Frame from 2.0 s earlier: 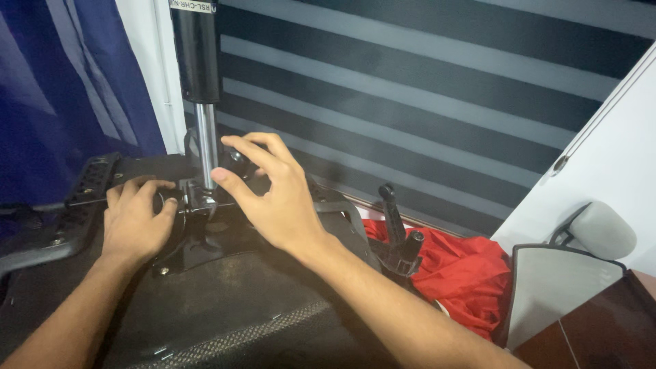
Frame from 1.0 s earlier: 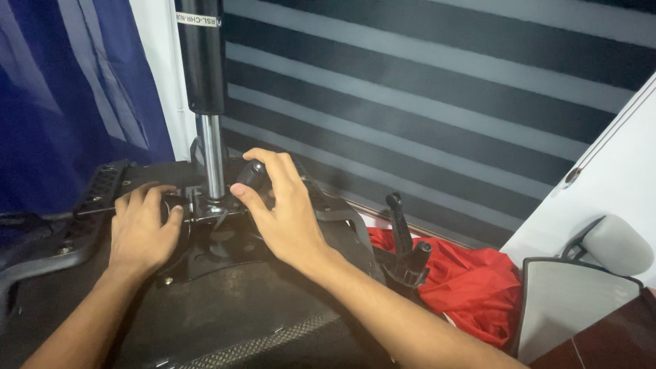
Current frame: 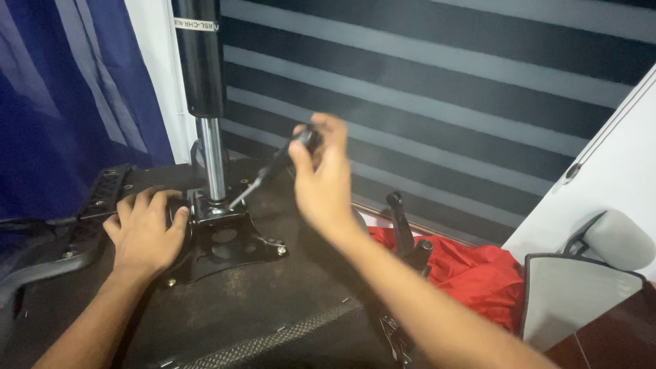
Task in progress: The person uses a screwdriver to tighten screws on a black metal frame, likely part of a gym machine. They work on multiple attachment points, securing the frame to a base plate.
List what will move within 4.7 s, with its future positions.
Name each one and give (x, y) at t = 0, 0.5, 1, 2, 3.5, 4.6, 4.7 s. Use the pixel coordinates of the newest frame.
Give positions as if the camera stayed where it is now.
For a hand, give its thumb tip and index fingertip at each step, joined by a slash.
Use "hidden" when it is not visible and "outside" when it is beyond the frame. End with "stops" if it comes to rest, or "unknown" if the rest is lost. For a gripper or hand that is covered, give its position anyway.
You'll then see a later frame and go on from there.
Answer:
black-handled screwdriver: (280, 164) (268, 76) (230, 43) (228, 82) (223, 78) (226, 68) (227, 70)
left hand: (185, 212)/(174, 193) (209, 221)/(184, 188) (220, 215)/(195, 194) (214, 219)/(194, 197) (216, 141)/(199, 142) (230, 167)/(202, 92) (218, 168)/(201, 95)
right hand: (293, 144)/(313, 114) (281, 42)/(295, 27) (243, 8)/(257, 12) (224, 50)/(233, 36) (216, 57)/(221, 38) (214, 54)/(218, 35) (214, 55)/(216, 36)

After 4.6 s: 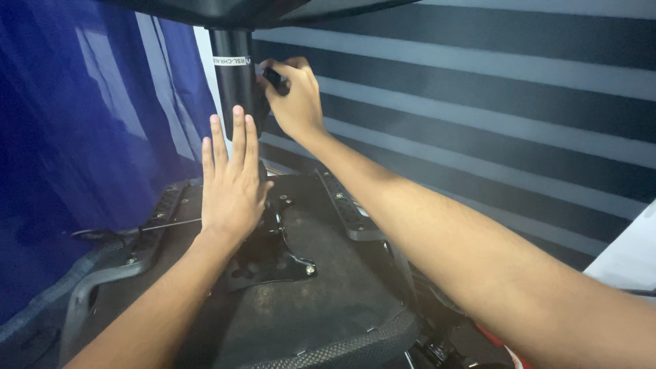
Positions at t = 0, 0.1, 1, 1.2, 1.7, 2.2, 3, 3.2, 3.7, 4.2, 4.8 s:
left hand: (268, 186)/(245, 117) (258, 187)/(244, 120) (245, 186)/(241, 117) (245, 187)/(242, 116) (246, 185)/(242, 118) (246, 188)/(241, 117) (269, 148)/(203, 96) (258, 150)/(215, 99) (254, 151)/(211, 106) stops
right hand: (259, 80)/(263, 62) (259, 80)/(261, 63) (258, 77)/(259, 60) (263, 81)/(265, 59) (267, 81)/(267, 62) (265, 75)/(264, 59) (263, 75)/(263, 67) (262, 80)/(262, 64) (271, 87)/(266, 65) (271, 77)/(273, 57) (274, 78)/(272, 58)

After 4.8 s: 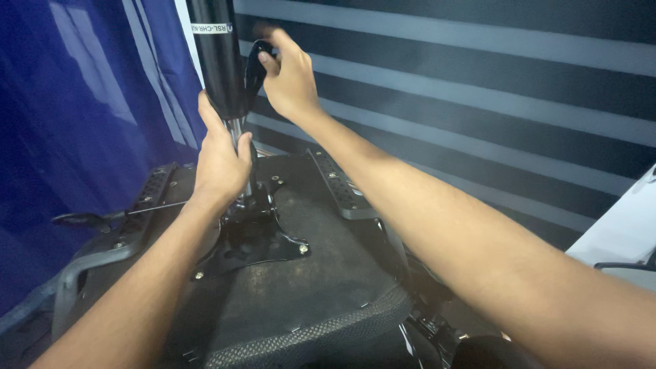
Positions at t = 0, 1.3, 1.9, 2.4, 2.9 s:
right hand: (262, 55)/(259, 33) (262, 56)/(258, 35) (250, 50)/(247, 35) (263, 61)/(258, 40) (260, 53)/(254, 26)

